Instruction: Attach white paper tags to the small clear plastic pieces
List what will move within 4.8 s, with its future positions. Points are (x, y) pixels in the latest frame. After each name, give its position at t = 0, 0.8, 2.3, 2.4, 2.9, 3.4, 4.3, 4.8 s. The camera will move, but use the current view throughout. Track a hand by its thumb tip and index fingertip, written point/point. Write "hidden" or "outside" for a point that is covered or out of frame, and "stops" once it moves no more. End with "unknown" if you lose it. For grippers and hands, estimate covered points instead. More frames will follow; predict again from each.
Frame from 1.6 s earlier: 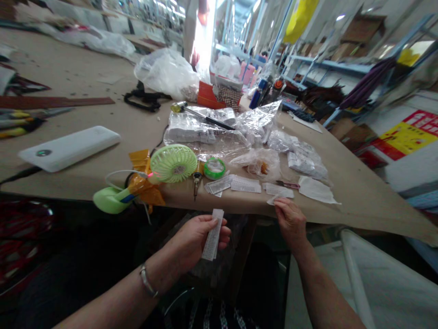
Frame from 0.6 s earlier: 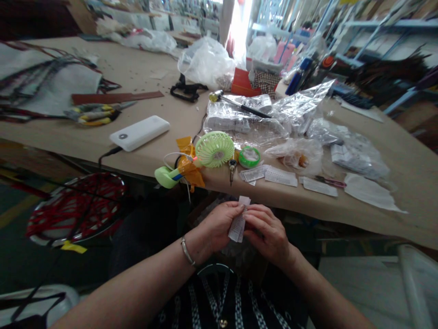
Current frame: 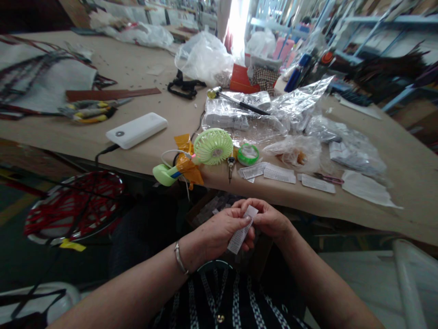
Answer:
bunch of white paper tags: (242, 229) (231, 218) (228, 185) (229, 185) (230, 193) hidden hidden hidden
bunch of white paper tags: hidden hidden hidden hidden hidden (250, 181) (250, 206) (253, 206)
left hand: (257, 219)/(256, 225) (242, 204)/(242, 215) (226, 186)/(230, 193) (226, 185)/(230, 192) (226, 192)/(230, 200) (227, 202)/(232, 207) (257, 194)/(259, 197) (261, 197)/(265, 198)
right hand: (254, 222)/(244, 213) (243, 201)/(240, 192) (232, 186)/(230, 190) (232, 186)/(231, 189) (237, 193)/(235, 189) (253, 186)/(250, 182) (272, 189)/(271, 177) (268, 203)/(262, 203)

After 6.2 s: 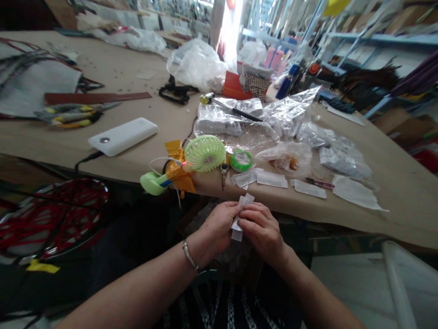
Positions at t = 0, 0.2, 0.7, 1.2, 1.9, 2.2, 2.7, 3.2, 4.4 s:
bunch of white paper tags: (241, 218) (235, 218) (236, 222) (237, 232) (229, 233) (224, 228) (220, 227) (220, 202) (223, 190)
left hand: (252, 209)/(252, 209) (245, 208)/(244, 209) (243, 208)/(249, 211) (248, 216)/(251, 222) (242, 215)/(244, 223) (236, 213)/(237, 221) (231, 210)/(232, 219) (224, 206)/(228, 213) (219, 192)/(223, 199)
right hand: (243, 226)/(236, 226) (239, 230)/(232, 231) (250, 221)/(249, 207) (247, 222)/(238, 214) (234, 209)/(234, 211) (234, 211)/(232, 200) (233, 207)/(230, 198) (224, 201)/(225, 204) (226, 192)/(226, 195)

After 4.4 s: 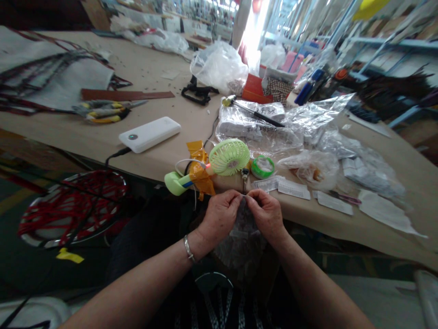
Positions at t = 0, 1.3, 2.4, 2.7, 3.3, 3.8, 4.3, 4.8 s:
bunch of white paper tags: hidden (270, 204) (269, 225) (269, 228) (269, 233) (266, 233) (262, 231) (258, 233)
left hand: (241, 197)/(244, 205) (265, 205)/(273, 212) (281, 218)/(284, 218) (279, 219)/(283, 218) (275, 220)/(279, 225) (271, 221)/(276, 226) (276, 223)/(271, 225) (266, 222)/(269, 226)
right hand: (248, 198)/(247, 201) (276, 215)/(269, 213) (274, 234)/(266, 234) (275, 233)/(268, 234) (316, 216)/(328, 201) (335, 220)/(331, 216) (264, 242)/(257, 242) (268, 246)/(268, 233)

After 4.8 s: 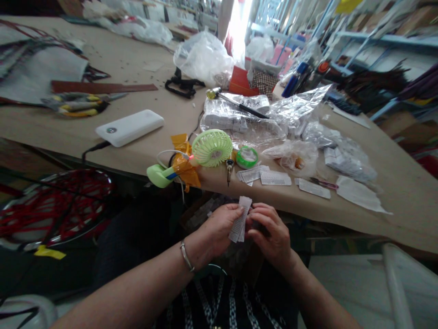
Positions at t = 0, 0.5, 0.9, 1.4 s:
bunch of white paper tags: (240, 219) (245, 235) (239, 229) (231, 226)
left hand: (248, 208)/(252, 212) (257, 225)/(259, 230) (249, 217)/(251, 225) (243, 213)/(243, 220)
right hand: (250, 230)/(249, 218) (257, 230)/(245, 221) (247, 218)/(242, 200) (242, 211)/(240, 194)

